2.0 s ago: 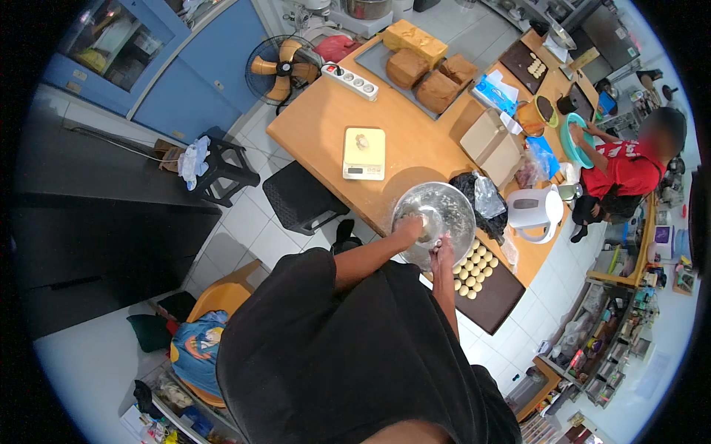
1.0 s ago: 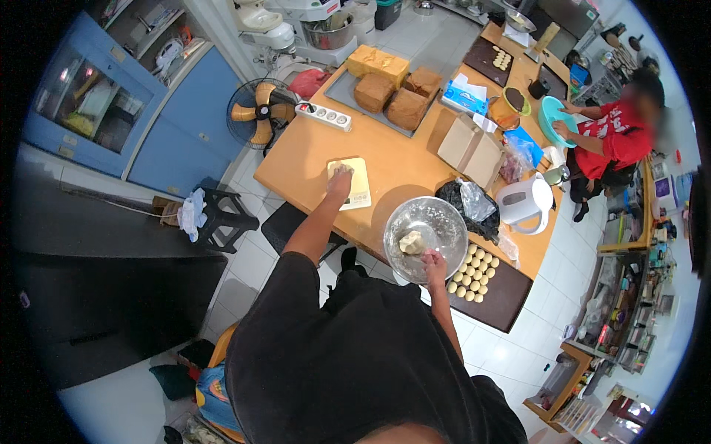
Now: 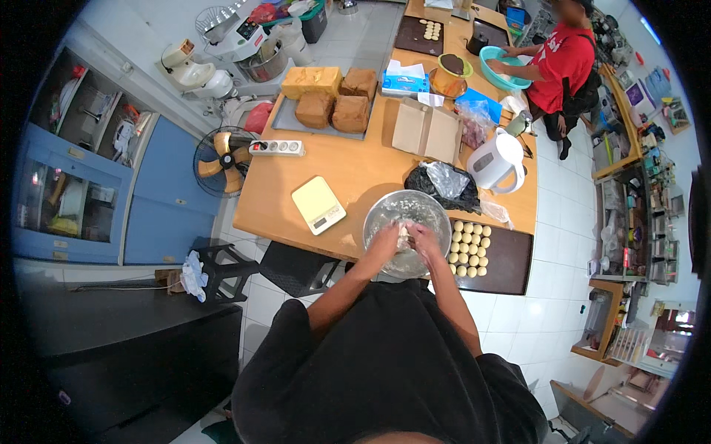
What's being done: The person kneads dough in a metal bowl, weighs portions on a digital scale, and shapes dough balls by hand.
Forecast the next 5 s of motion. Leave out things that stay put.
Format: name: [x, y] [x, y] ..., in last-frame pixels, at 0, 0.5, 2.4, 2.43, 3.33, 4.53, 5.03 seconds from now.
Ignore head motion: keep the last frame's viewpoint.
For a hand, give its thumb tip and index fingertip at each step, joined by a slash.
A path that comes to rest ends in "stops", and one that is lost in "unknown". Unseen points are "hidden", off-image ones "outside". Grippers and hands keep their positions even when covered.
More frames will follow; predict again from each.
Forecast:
small dough portion: [402, 233] [393, 249] [310, 197] [310, 197] [312, 196] [311, 194] [306, 190]
left hand: [396, 235]/[398, 225] [396, 254]/[399, 243] [311, 196]/[301, 193] [311, 194]/[300, 192] [410, 242]/[413, 238] [321, 195]/[317, 188] [309, 187]/[310, 183]
right hand: [409, 224]/[402, 226] [403, 243]/[401, 243] [412, 246]/[411, 246] [411, 247]/[411, 246] [414, 241]/[410, 244] stops

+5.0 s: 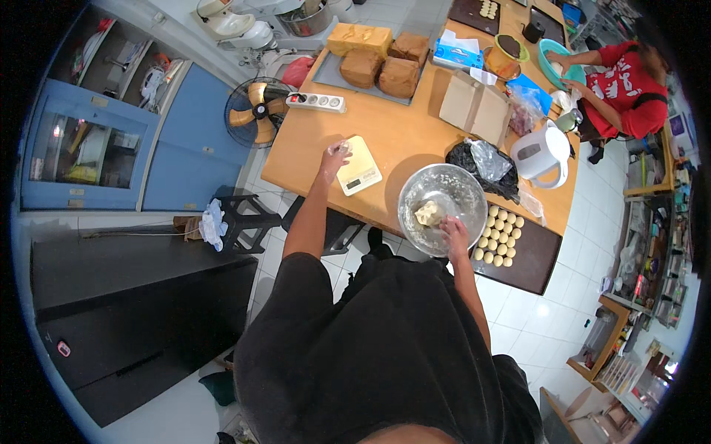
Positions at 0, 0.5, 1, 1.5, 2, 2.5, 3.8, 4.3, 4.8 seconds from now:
small dough portion: [343, 149] [415, 212] [419, 218] [393, 206] [404, 209] [412, 222] [340, 152] [346, 157] [346, 157]
left hand: [347, 146]/[347, 142] [422, 224]/[418, 213] [421, 226]/[417, 218] [393, 219]/[393, 210] [407, 216]/[406, 209] [413, 229]/[415, 225] [342, 147]/[336, 147] [414, 193]/[414, 191] [410, 203]/[409, 195]
right hand: [449, 218]/[446, 217] [431, 207]/[430, 200] [427, 216]/[426, 213] [454, 207]/[450, 205] [423, 211]/[424, 204] [460, 202]/[456, 200] [451, 221]/[447, 222] [438, 222]/[442, 215] [440, 217]/[437, 220]

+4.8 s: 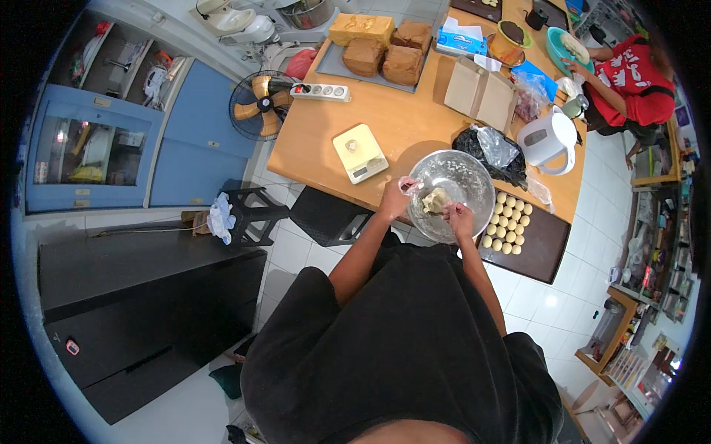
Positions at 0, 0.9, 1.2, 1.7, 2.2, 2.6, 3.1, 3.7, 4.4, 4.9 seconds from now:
small dough portion: [351, 145] [351, 145] [351, 144] [345, 139] [433, 194] [441, 197] [441, 206] [439, 203] [439, 203] [445, 201]
left hand: [417, 190]/[416, 182] [340, 139]/[338, 140] [352, 148]/[349, 138] [349, 139]/[345, 138] [433, 190]/[429, 184] [439, 203]/[442, 197] [439, 208]/[438, 204] [434, 205]/[439, 199] [436, 207]/[440, 197] [444, 203]/[444, 196]

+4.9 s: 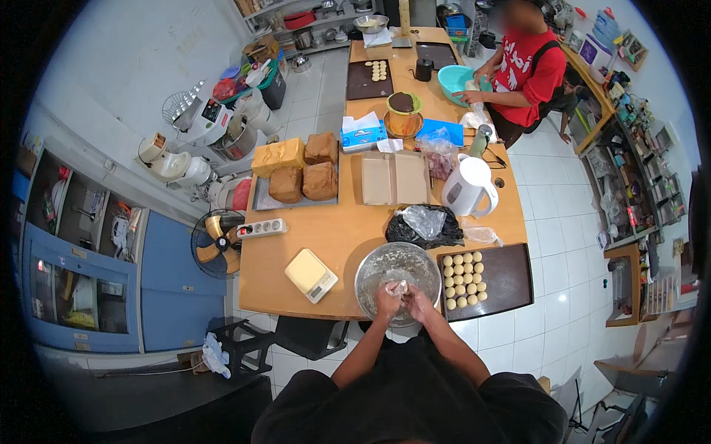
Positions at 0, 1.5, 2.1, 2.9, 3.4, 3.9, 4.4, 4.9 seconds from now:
right hand: [410, 285]/[403, 286] [411, 272]/[400, 276] [406, 275]/[401, 279] [419, 270]/[401, 274] [420, 273]/[398, 273] [412, 276]/[393, 279] [413, 278]/[393, 283] [406, 281]/[393, 281]

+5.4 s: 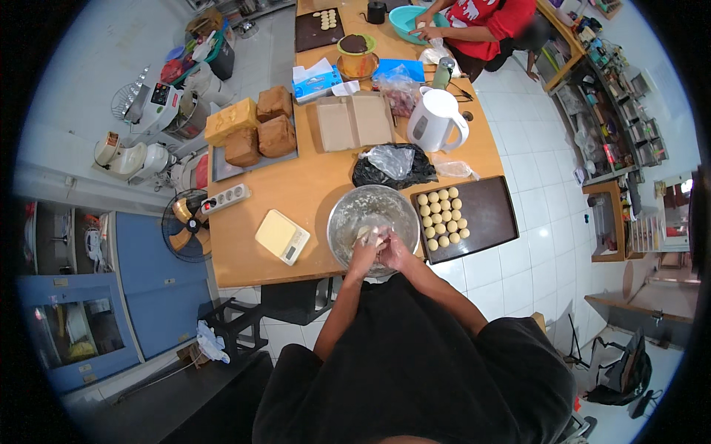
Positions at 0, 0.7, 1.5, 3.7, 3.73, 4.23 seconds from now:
left hand: [376, 235]/[381, 225] [359, 227]/[372, 220] [360, 216]/[371, 211] [351, 219]/[355, 219] [349, 218]/[353, 219] [362, 225]/[362, 215]
right hand: [390, 228]/[374, 236] [365, 230]/[361, 232] [365, 225]/[365, 214] [361, 231]/[360, 212] [361, 231]/[359, 214] [385, 219]/[376, 223]

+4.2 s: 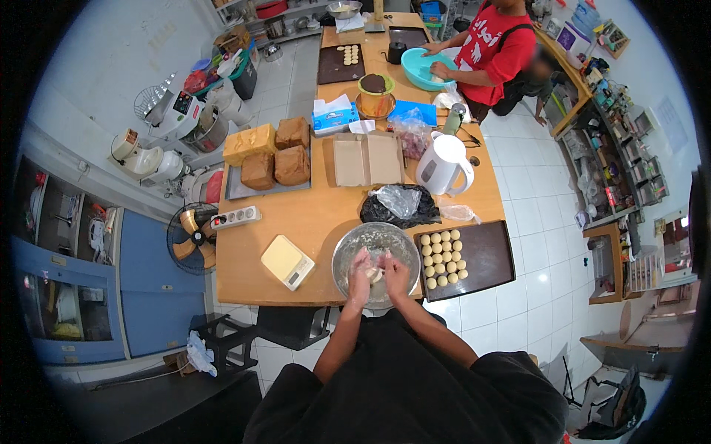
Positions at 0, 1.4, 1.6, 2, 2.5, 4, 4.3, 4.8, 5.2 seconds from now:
small dough portion: [374, 273] [366, 277] [371, 274] [376, 277] hidden [373, 275] [370, 272] [357, 275] [369, 271]
left hand: [365, 259]/[366, 250] [358, 268]/[368, 274] [369, 266]/[377, 271] [383, 274]/[384, 271] [377, 270]/[380, 267] [379, 279]/[373, 261] [370, 267]/[356, 255] [366, 272]/[365, 268] [373, 273]/[369, 263]
right hand: [388, 255]/[379, 259] [384, 258]/[382, 262] [384, 262]/[374, 272] [387, 261]/[375, 270] [379, 262]/[373, 265] [378, 260]/[371, 262] [383, 256]/[373, 260] [376, 258]/[373, 254] [376, 261]/[372, 267]

